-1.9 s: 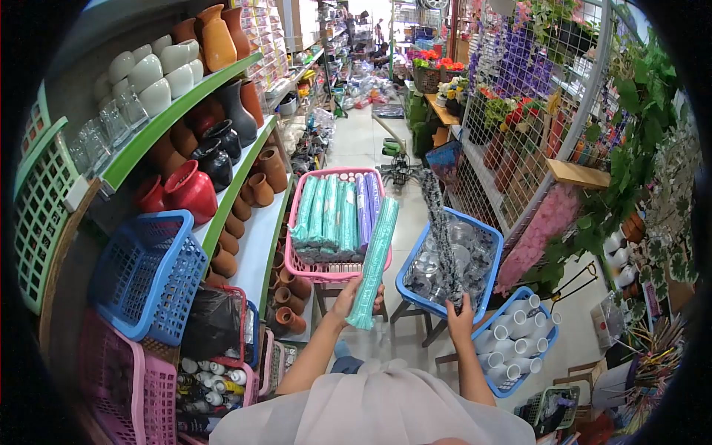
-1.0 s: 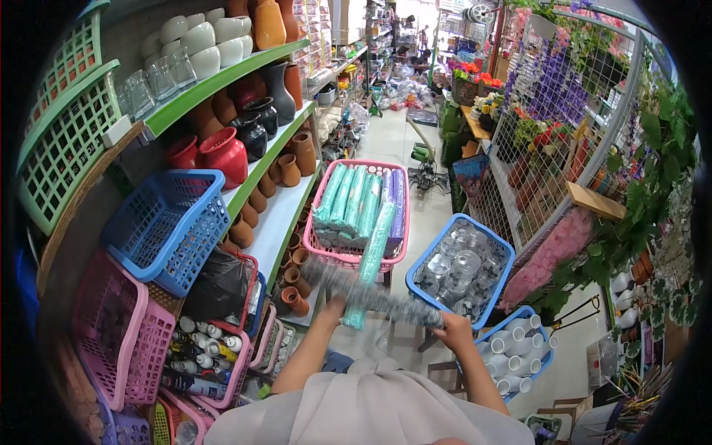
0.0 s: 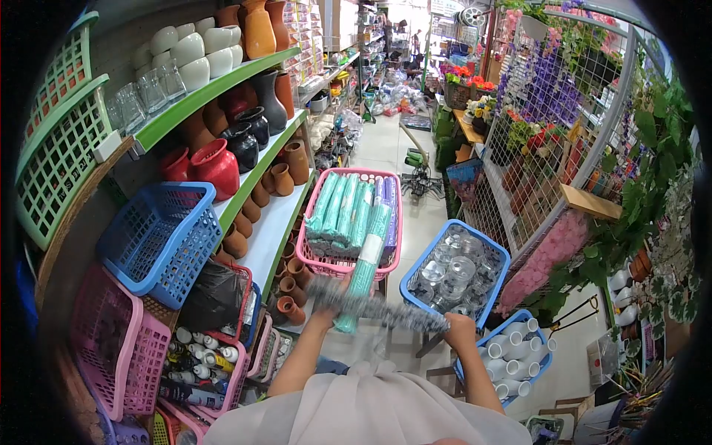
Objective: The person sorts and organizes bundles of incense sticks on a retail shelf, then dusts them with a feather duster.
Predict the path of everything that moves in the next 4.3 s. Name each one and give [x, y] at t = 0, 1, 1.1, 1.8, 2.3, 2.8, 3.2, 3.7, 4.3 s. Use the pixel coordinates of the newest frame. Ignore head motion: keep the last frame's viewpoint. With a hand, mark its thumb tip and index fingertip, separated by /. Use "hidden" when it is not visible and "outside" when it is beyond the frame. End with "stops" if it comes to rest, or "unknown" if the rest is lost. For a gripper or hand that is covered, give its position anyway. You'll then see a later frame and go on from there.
grey fluffy duster: [380, 309] [392, 268] [376, 276] [365, 320] [397, 257] [359, 313] [351, 301] [347, 209] [347, 227]
teal incense bundle: [365, 267] [346, 273] [346, 272] [350, 269] [346, 277] [345, 261] [339, 254] [305, 248] [291, 253]
left hand: [348, 274]/[368, 284] [335, 278]/[352, 279] [331, 274]/[351, 275] [333, 271]/[354, 274] [332, 274]/[344, 264] [332, 272]/[333, 258] [323, 261]/[337, 259] [291, 249]/[297, 241] [285, 260]/[282, 252]
right hand: [439, 327]/[443, 321] [433, 318]/[437, 315] [429, 322]/[432, 317] [429, 324]/[431, 319] [433, 316]/[437, 308] [425, 319]/[428, 312] [415, 309]/[417, 301] [377, 243]/[383, 228] [338, 266]/[344, 252]

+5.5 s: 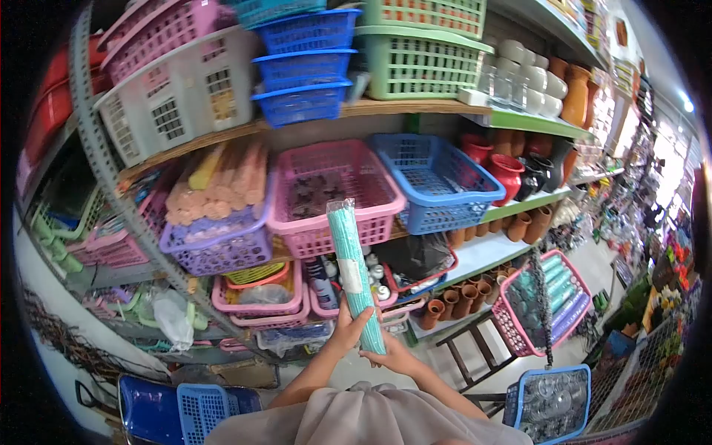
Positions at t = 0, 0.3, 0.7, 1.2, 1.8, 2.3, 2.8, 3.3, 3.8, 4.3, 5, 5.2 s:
teal incense bundle: [354, 276] [282, 284] [246, 293] [229, 298] [230, 299] [219, 301] [214, 305] [220, 305] [193, 266] [157, 227] [169, 182] [175, 173]
left hand: [372, 309]/[363, 288] [304, 320]/[293, 299] [264, 335]/[255, 313] [243, 340]/[237, 322] [242, 342]/[240, 331] [232, 343]/[229, 331] [223, 347]/[226, 336] [226, 351]/[234, 336] [212, 318]/[204, 292] [163, 246]/[161, 229] [170, 191]/[160, 176] [177, 175]/[166, 165]
right hand: [361, 357]/[363, 331] [299, 360]/[311, 336] [261, 367]/[271, 340] [247, 377]/[249, 340] [246, 376]/[252, 366] [240, 374]/[246, 366] [230, 379]/[238, 377] [237, 379]/[243, 374] [214, 339]/[220, 322] [211, 258]/[216, 259] [219, 237]/[222, 235] [220, 239]/[222, 235]

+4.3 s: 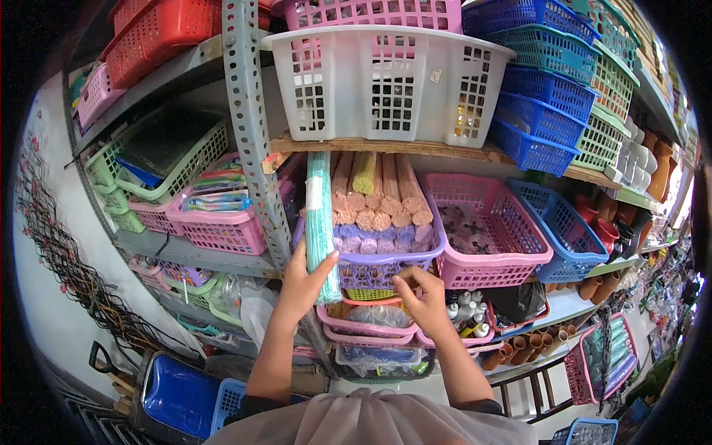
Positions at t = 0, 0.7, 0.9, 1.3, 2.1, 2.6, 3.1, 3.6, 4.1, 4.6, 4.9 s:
grey fluffy duster: [605, 356] [605, 356] [605, 356] [605, 356] [605, 356] [605, 356] [605, 356] [606, 352] [635, 362] [634, 373] [635, 373]
teal incense bundle: [320, 227] [331, 174] [330, 165] [338, 166] [332, 175] [332, 175] hidden hidden hidden hidden hidden
left hand: [334, 254]/[322, 230] [335, 185]/[316, 163] [335, 169]/[317, 153] [345, 168]/[324, 144] [425, 288]/[434, 274] [507, 383]/[517, 379] [573, 387]/[577, 385] [598, 365]/[599, 365] [612, 353]/[613, 351] [605, 370]/[618, 350] [613, 358]/[615, 344]
right hand: [396, 280]/[399, 282] [395, 256]/[402, 255] [396, 258]/[401, 255] [397, 260]/[401, 254] [426, 293]/[428, 277] [513, 394]/[515, 389] [585, 396]/[584, 396] [602, 390]/[610, 385] [613, 379]/[615, 382] stops

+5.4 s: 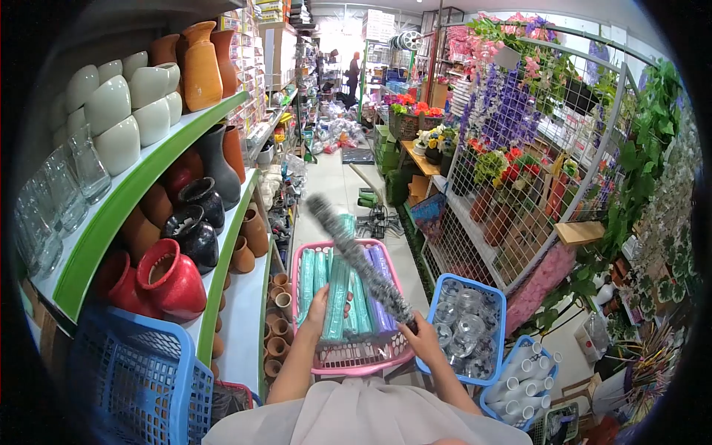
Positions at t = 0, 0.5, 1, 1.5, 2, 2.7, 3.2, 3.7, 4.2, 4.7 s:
grey fluffy duster: [360, 261] [336, 323] [365, 295] [379, 279] [368, 300] [382, 293] [397, 278] [370, 312] [366, 331] [401, 280]
teal incense bundle: [338, 277] [339, 279] [343, 289] [340, 292] [345, 294] [349, 295] [351, 296] [352, 292] [357, 297] [361, 324]
left hand: [326, 282]/[348, 287] [319, 291]/[341, 296] [323, 298]/[350, 303] [325, 294]/[345, 301] [330, 297]/[348, 301] [335, 295]/[356, 302] [338, 292]/[359, 296] [338, 296]/[353, 304] [342, 302]/[363, 309] [351, 321]/[358, 312]
right hand: [401, 325]/[407, 318] [406, 333]/[418, 328] [419, 340]/[431, 338] [418, 335]/[430, 339] [419, 341]/[431, 341] [426, 343]/[437, 341] [430, 340]/[442, 345] [425, 344]/[436, 344] [437, 348]/[446, 344] [444, 333]/[453, 335]

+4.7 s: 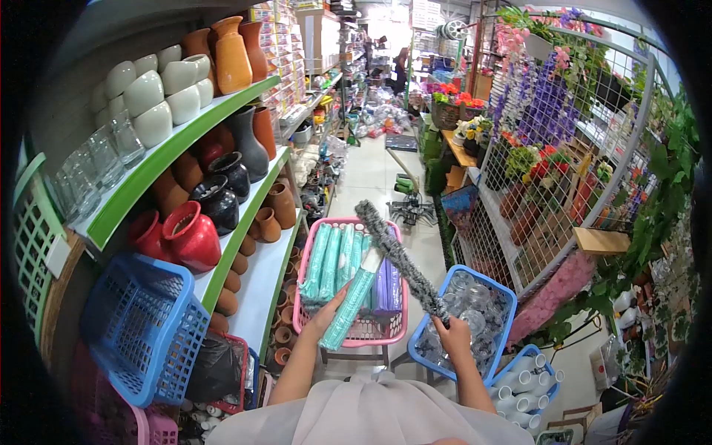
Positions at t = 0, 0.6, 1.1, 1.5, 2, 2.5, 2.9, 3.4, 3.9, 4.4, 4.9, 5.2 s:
grey fluffy duster: [402, 261] [377, 256] [362, 275] [364, 282] stops
teal incense bundle: [353, 297] [321, 335] [293, 382] [266, 410] outside hidden hidden hidden hidden hidden hidden hidden
left hand: [342, 292]/[354, 285] [314, 339]/[314, 323] [291, 398]/[285, 380] [274, 438]/[252, 422] unknown
right hand: [433, 321]/[443, 326] [403, 305]/[409, 297] [388, 332]/[384, 312] outside/[301, 433] outside unknown

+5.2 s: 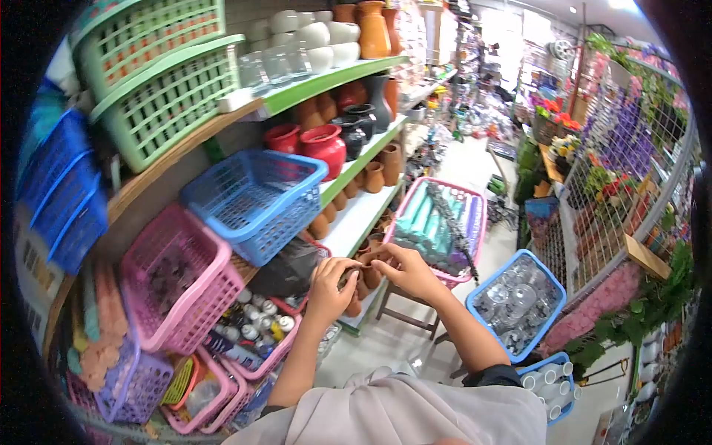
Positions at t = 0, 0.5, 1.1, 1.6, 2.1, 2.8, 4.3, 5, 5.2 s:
grey fluffy duster: [451, 228] [452, 221] [478, 192] [485, 210] [495, 197] [450, 239] [479, 271] [450, 272] [492, 251]
purple incense bundle: [463, 228] [463, 228] [463, 228] [461, 224] [454, 191] [477, 201] [467, 260] [462, 256] [453, 263]
left hand: [354, 275]/[356, 267] [437, 250]/[438, 247] [455, 237]/[455, 228] [463, 234]/[461, 233] [444, 195]/[454, 203] [458, 208]/[468, 222] [451, 258]/[461, 273] [447, 255]/[458, 273] [444, 256]/[455, 274]
right hand: [377, 264]/[375, 256] [466, 265]/[477, 258] [469, 251]/[475, 250] [467, 257]/[469, 258] [482, 248]/[484, 249] [489, 275]/[500, 275] [490, 332]/[501, 332] [486, 325]/[493, 327] [485, 318]/[491, 322]

